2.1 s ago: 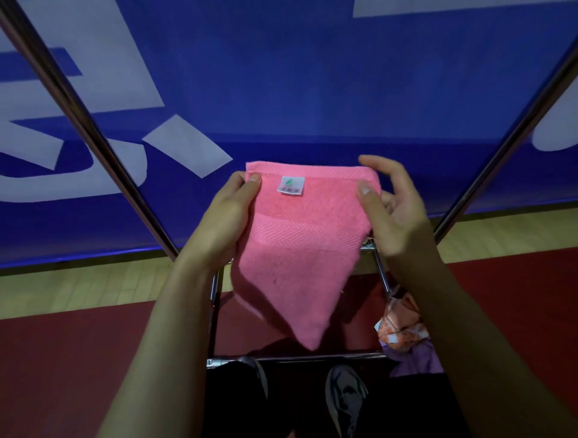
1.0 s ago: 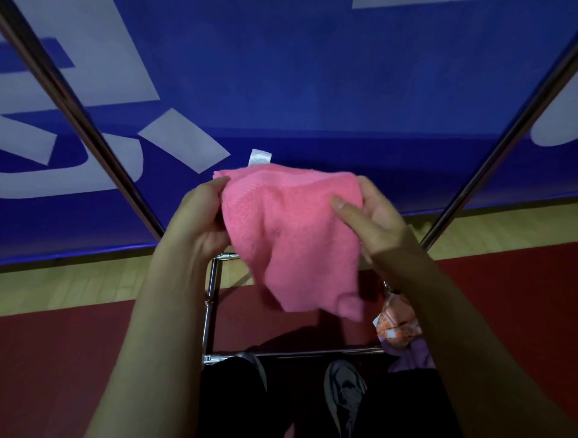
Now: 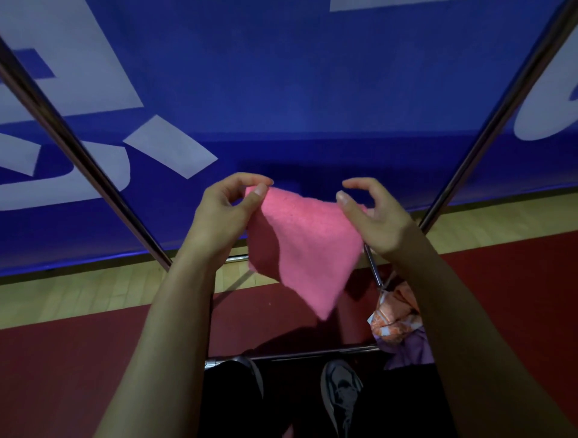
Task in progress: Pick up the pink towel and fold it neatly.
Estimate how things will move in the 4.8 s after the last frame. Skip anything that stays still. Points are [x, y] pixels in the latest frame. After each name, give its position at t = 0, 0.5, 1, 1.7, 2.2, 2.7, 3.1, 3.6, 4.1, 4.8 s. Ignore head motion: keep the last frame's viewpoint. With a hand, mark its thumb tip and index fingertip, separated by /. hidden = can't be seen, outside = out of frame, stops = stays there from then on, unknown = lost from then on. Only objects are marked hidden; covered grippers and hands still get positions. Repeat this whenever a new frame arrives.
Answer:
pink towel: [305, 242] [291, 237] [292, 239] [295, 258] [313, 283] [271, 235] [265, 233] [264, 226] [259, 220] [253, 220]
left hand: [262, 185]/[271, 184] [247, 184]/[255, 181] [241, 191]/[252, 195] [244, 240]/[253, 242] [325, 248]/[326, 237] [274, 196]/[287, 202] [261, 183]/[268, 190] [235, 174]/[251, 181] [240, 168]/[254, 177] [233, 164]/[245, 174]
right hand: [338, 198]/[340, 183] [333, 215]/[334, 185] [330, 200]/[325, 206] [311, 205]/[312, 208] [283, 215]/[296, 205] [294, 258]/[309, 214] [289, 245]/[299, 222] [325, 218]/[322, 222] [312, 223]/[314, 233] [285, 221]/[322, 168]

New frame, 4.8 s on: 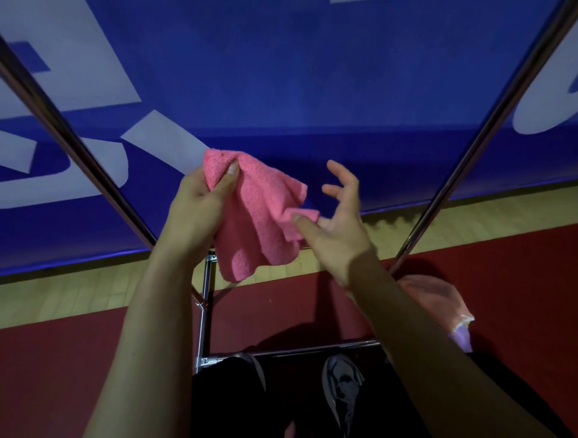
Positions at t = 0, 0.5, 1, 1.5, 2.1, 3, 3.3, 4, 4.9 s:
pink towel: [256, 215] [265, 216] [270, 218] [268, 222] [267, 231] [343, 235] [333, 242] [341, 237] [292, 292]
left hand: [235, 158]/[247, 168] [239, 164]/[250, 168] [245, 167]/[255, 159] [251, 172]/[263, 159] [248, 174]/[262, 167] [312, 259]/[295, 260] [307, 239]/[275, 253] [312, 233]/[291, 251] [314, 266]/[317, 252]
right hand: [287, 216]/[325, 162] [318, 220]/[306, 184] [332, 210]/[327, 206] [324, 217]/[317, 202] [316, 236]/[308, 197] [364, 191]/[361, 195] [356, 197]/[354, 198] [361, 191]/[360, 192] [305, 287]/[315, 275]

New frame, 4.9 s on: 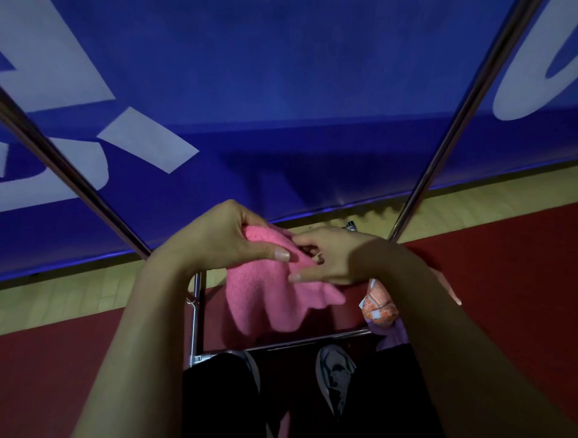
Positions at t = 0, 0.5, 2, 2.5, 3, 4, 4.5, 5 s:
pink towel: [273, 284] [271, 259] [266, 271] [288, 255] [295, 243] [313, 233] [283, 266] [237, 284]
left hand: [291, 258]/[295, 244] [273, 205]/[238, 240] [229, 225]/[266, 227] [231, 254]/[253, 267] [273, 225]/[256, 242] [273, 189]/[254, 188] [294, 215]/[279, 212] [4, 99]/[104, 96]
right hand: [287, 280]/[296, 267] [316, 237]/[310, 239] [297, 258]/[289, 254] [310, 230]/[310, 227] [328, 199]/[338, 190] [365, 155]/[350, 179] [314, 189]/[303, 185] [104, 23]/[117, 51]

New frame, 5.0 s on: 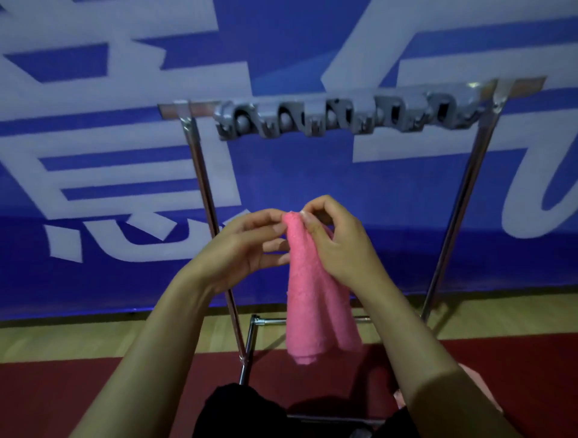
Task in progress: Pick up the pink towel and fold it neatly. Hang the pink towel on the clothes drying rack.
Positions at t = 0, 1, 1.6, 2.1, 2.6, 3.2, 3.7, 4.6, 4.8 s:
pink towel: [314, 291] [228, 206] [234, 202] [248, 195] [231, 211] stops
left hand: [287, 230]/[297, 228] [210, 109]/[217, 118] [216, 124]/[215, 134] [248, 237]/[253, 241] [305, 286]/[314, 290] [380, 313]/[386, 320] [397, 326]/[396, 334] [409, 338]/[409, 345] [411, 339]/[410, 345]
right hand: [303, 216]/[304, 220] [217, 113]/[209, 132] [226, 122]/[225, 151] [252, 181]/[249, 199] [309, 255]/[304, 261] [397, 318]/[391, 320] [426, 361]/[426, 359] [465, 435]/[473, 425] [464, 428]/[464, 410]

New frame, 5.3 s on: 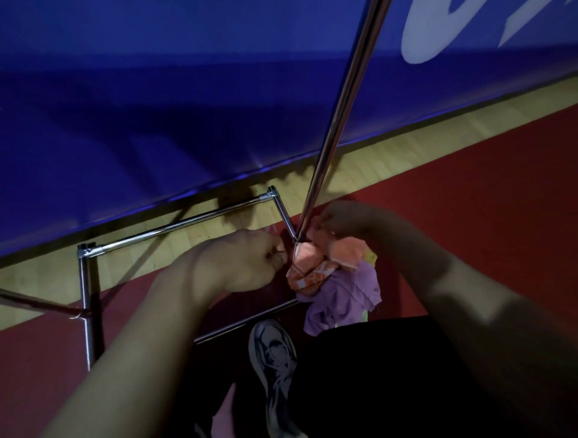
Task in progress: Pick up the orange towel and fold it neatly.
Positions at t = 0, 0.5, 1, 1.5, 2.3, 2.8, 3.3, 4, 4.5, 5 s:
left hand: [285, 256]/[285, 260] [231, 241]/[194, 191] [89, 169]/[124, 199] [23, 135]/[29, 118] outside/[7, 114] outside [141, 145]/[153, 175] [63, 103]/[107, 127] [27, 151]/[34, 131] [26, 164]/[36, 144]
right hand: [327, 230]/[319, 237] [231, 162]/[193, 140] [114, 49]/outside [57, 128]/[111, 177] [161, 103]/[192, 126] [167, 100]/[221, 72] [196, 66]/[212, 99] [223, 108]/[202, 82] [292, 108]/[286, 94] [312, 106]/[302, 103]

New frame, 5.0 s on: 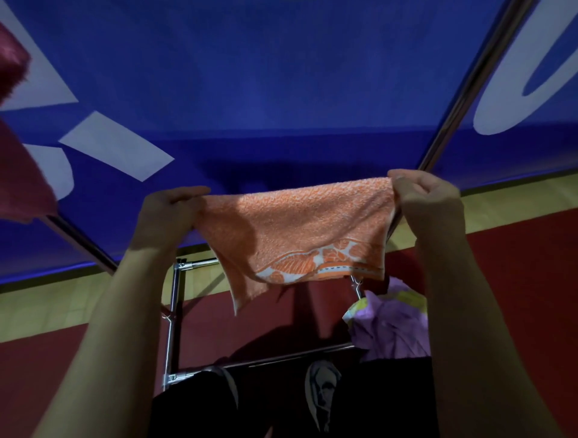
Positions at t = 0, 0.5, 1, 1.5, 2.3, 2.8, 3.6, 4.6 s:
orange patterned towel: [296, 233] [297, 283] [282, 233] [288, 238] [293, 229] [299, 245] [282, 267] [256, 251]
left hand: [204, 201]/[212, 189] [200, 196]/[210, 184] [183, 195]/[188, 179] [195, 183]/[208, 179] [204, 189]/[204, 179] [213, 199]/[216, 200] [298, 204]/[297, 214] [184, 141]/[224, 198]
right hand: [398, 177]/[390, 175] [345, 248]/[335, 249] [363, 202]/[366, 196] [387, 184]/[388, 187] [387, 183]/[386, 185] [375, 177]/[374, 184] [301, 172]/[296, 186] [310, 219]/[315, 227]

